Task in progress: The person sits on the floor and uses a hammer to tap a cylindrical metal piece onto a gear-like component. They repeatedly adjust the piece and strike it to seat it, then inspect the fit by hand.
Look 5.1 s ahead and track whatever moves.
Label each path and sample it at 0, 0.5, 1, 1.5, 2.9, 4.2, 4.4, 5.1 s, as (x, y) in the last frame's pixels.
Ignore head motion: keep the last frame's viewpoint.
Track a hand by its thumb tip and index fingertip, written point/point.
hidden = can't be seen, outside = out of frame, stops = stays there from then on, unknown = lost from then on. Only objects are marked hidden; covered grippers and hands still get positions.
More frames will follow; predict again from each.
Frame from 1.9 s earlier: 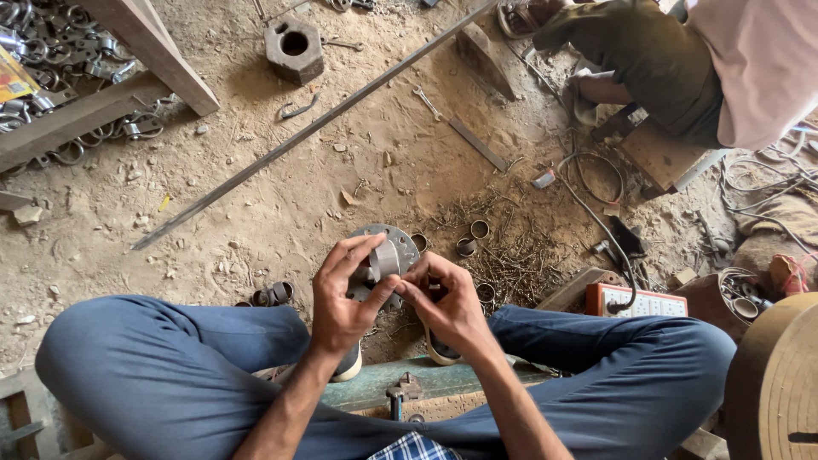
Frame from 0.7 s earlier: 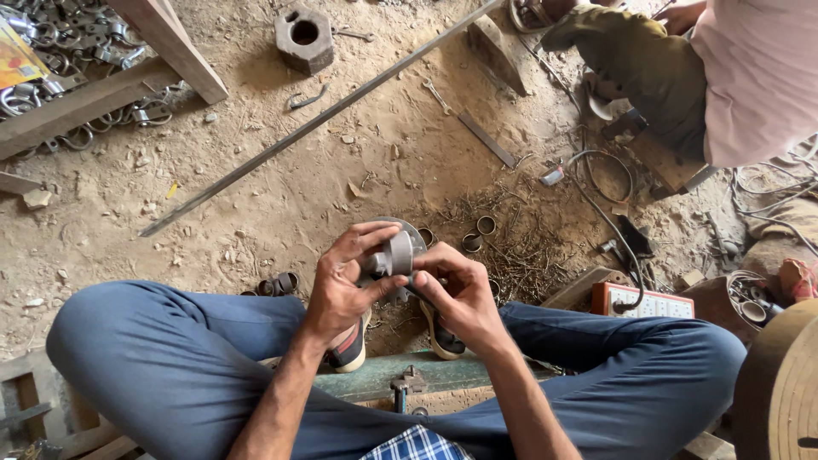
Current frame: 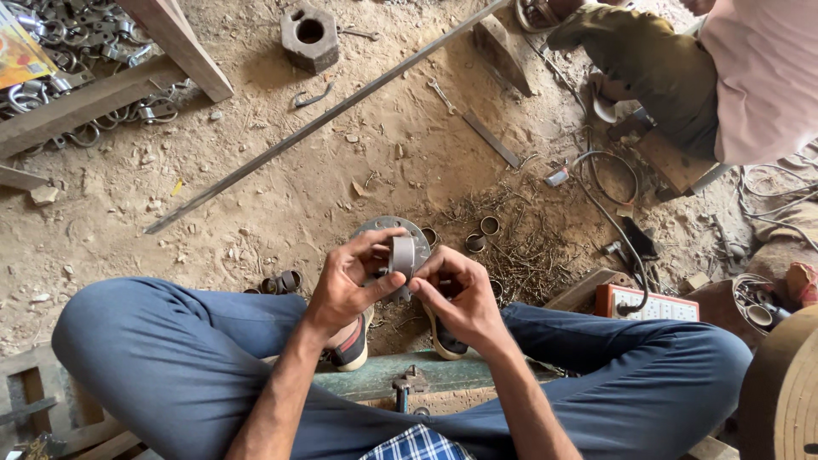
left hand: (402, 281)/(405, 234) (404, 286)/(406, 226) (400, 290)/(408, 233) (401, 288)/(407, 236) (399, 271)/(407, 237) (393, 248)/(400, 243) stops
right hand: (412, 284)/(423, 283) (413, 281)/(414, 275) (411, 289)/(417, 288) (411, 288)/(418, 283) (410, 288)/(415, 286) (408, 275)/(410, 273) stops

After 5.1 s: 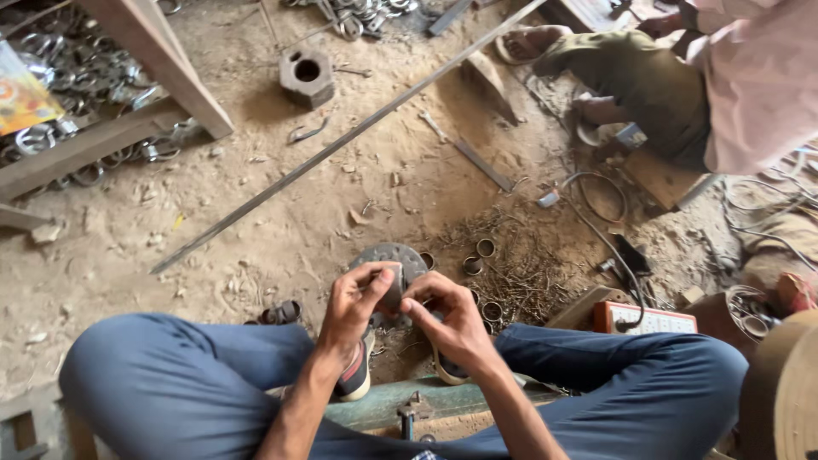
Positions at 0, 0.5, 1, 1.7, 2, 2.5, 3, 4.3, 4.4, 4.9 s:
short cylindrical metal ring: (390, 286) (393, 292) (395, 296) (393, 301) (380, 286) (376, 280) (400, 290) (406, 295) (406, 294) (405, 288)
left hand: (387, 273)/(398, 269) (388, 277)/(405, 276) (389, 283)/(409, 290) (387, 285)/(407, 287) (360, 268)/(382, 274) (352, 260)/(378, 269) (389, 309)/(402, 273) (396, 296)/(412, 285) (396, 296)/(415, 284) (402, 310)/(403, 270)
right hand: (401, 307)/(406, 302) (403, 315)/(404, 309) (402, 316)/(411, 315) (395, 323)/(393, 310) (430, 291)/(427, 286) (419, 298)/(417, 268) (406, 318)/(413, 305) (416, 323)/(419, 313) (418, 322)/(419, 311) (429, 308)/(431, 307)

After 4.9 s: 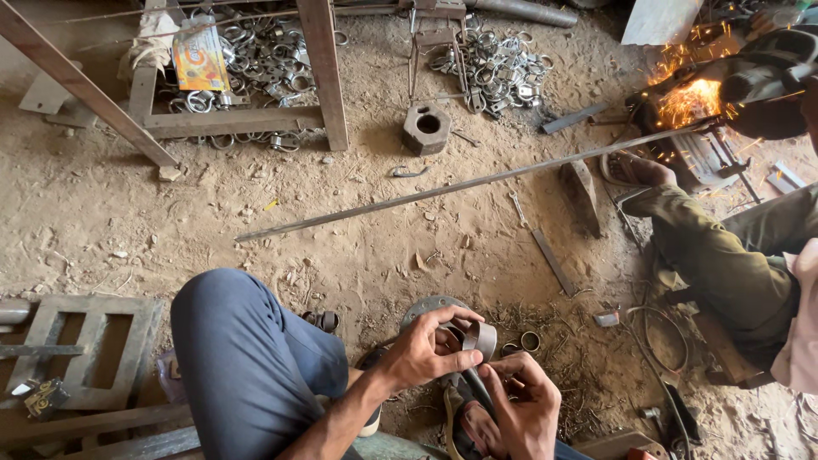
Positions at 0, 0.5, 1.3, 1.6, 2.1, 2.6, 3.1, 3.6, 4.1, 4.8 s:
short cylindrical metal ring: (481, 341) (483, 344) (459, 319) (463, 326) (468, 337) (466, 337) (463, 336) (460, 342) (459, 340) (442, 318)
left hand: (476, 359)/(480, 325) (476, 359)/(481, 327) (452, 310)/(464, 315) (463, 322)/(469, 319) (467, 338)/(469, 326) (467, 334)/(466, 330) (459, 328)/(465, 335) (451, 317)/(458, 348) (450, 323)/(466, 332) (451, 338)/(442, 297)
right hand: (487, 371)/(489, 370) (492, 373)/(490, 372) (497, 355)/(495, 335) (465, 362)/(473, 338) (469, 363)/(475, 358) (469, 364)/(473, 355) (468, 364)/(478, 352) (459, 375)/(467, 361) (463, 371)/(468, 353) (474, 363)/(486, 337)

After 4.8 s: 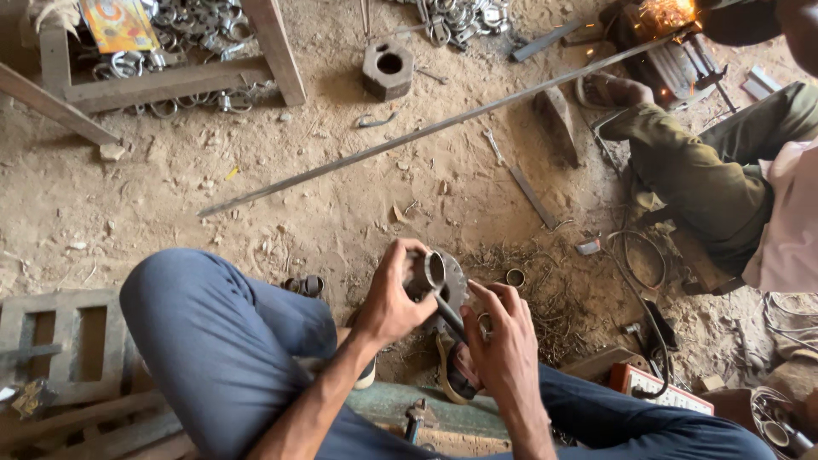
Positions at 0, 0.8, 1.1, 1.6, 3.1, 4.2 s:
short cylindrical metal ring: (429, 271) (428, 247) (452, 271) (460, 291) (463, 291) (467, 296)
left hand: (440, 290)/(427, 250) (433, 273)/(428, 229) (450, 296)/(458, 252) (457, 322)/(466, 268) (465, 316)/(469, 274) (465, 327)/(470, 275)
right hand: (466, 312)/(475, 285) (456, 320)/(464, 287) (463, 298)/(461, 276) (471, 304)/(466, 309) (470, 313)/(474, 316) (476, 318)/(485, 326)

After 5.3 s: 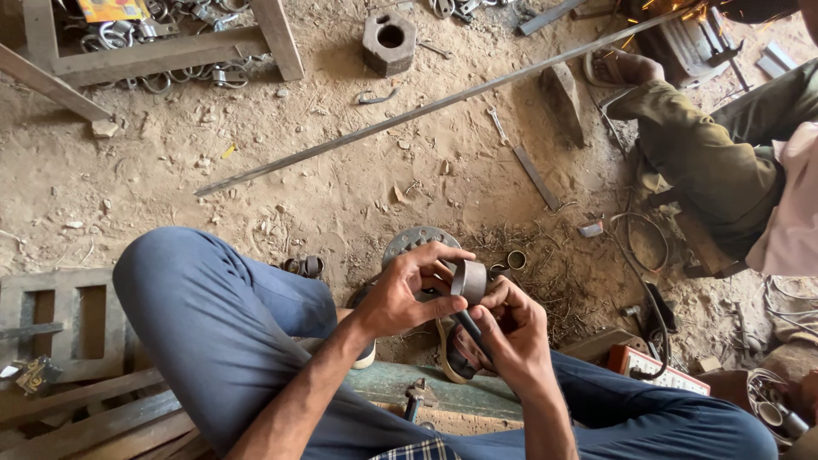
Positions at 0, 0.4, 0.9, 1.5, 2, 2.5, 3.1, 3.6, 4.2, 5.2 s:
short cylindrical metal ring: (469, 281) (464, 276) (465, 290) (463, 290) (461, 284) (456, 291) (458, 279) (466, 290) stops
left hand: (465, 307)/(473, 259) (462, 307)/(462, 250) (455, 302)/(469, 270) (455, 304)/(466, 269) (455, 299)/(464, 262) (448, 300)/(460, 275) (458, 308)/(447, 258) (458, 302)/(471, 272) (457, 292)/(468, 263) (456, 311)/(473, 264)
right hand: (473, 308)/(485, 311) (472, 300)/(484, 304) (458, 324)/(470, 323) (455, 324)/(470, 327) (461, 314)/(466, 303) (453, 331)/(463, 316) (475, 306)/(481, 297) (461, 325)/(468, 316) (453, 318)/(460, 305) (462, 320)/(469, 311)

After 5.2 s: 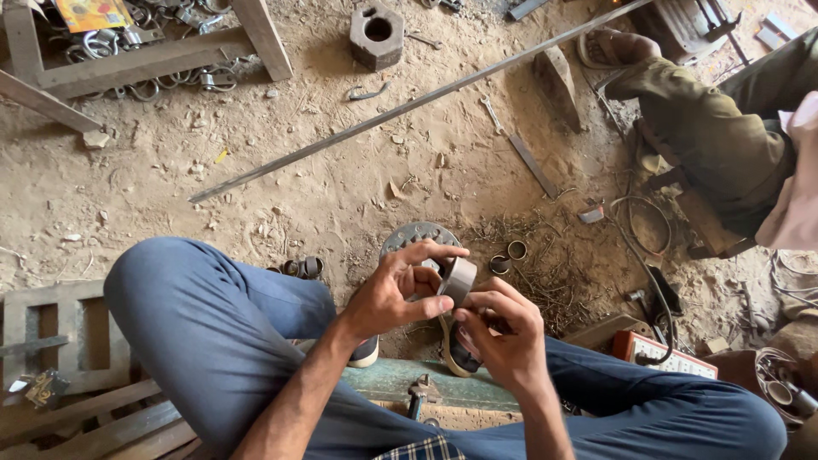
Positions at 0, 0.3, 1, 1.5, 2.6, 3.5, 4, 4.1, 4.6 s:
short cylindrical metal ring: (458, 281) (461, 285) (455, 288) (469, 303) (465, 284) (461, 282) (462, 268) (457, 265) (450, 268)
left hand: (449, 305)/(465, 256) (453, 311)/(471, 264) (457, 317)/(448, 257) (460, 331)/(478, 284) (460, 306)/(464, 265) (464, 308)/(460, 263) (460, 288)/(465, 249) (459, 286)/(457, 245) (441, 269)/(469, 252)
right hand: (457, 313)/(463, 304) (461, 320)/(470, 311) (477, 313)/(479, 307) (465, 330)/(476, 333) (470, 323)/(476, 306) (474, 314)/(481, 301) (475, 296)/(480, 289) (475, 292)/(480, 285) (506, 284)/(507, 280)

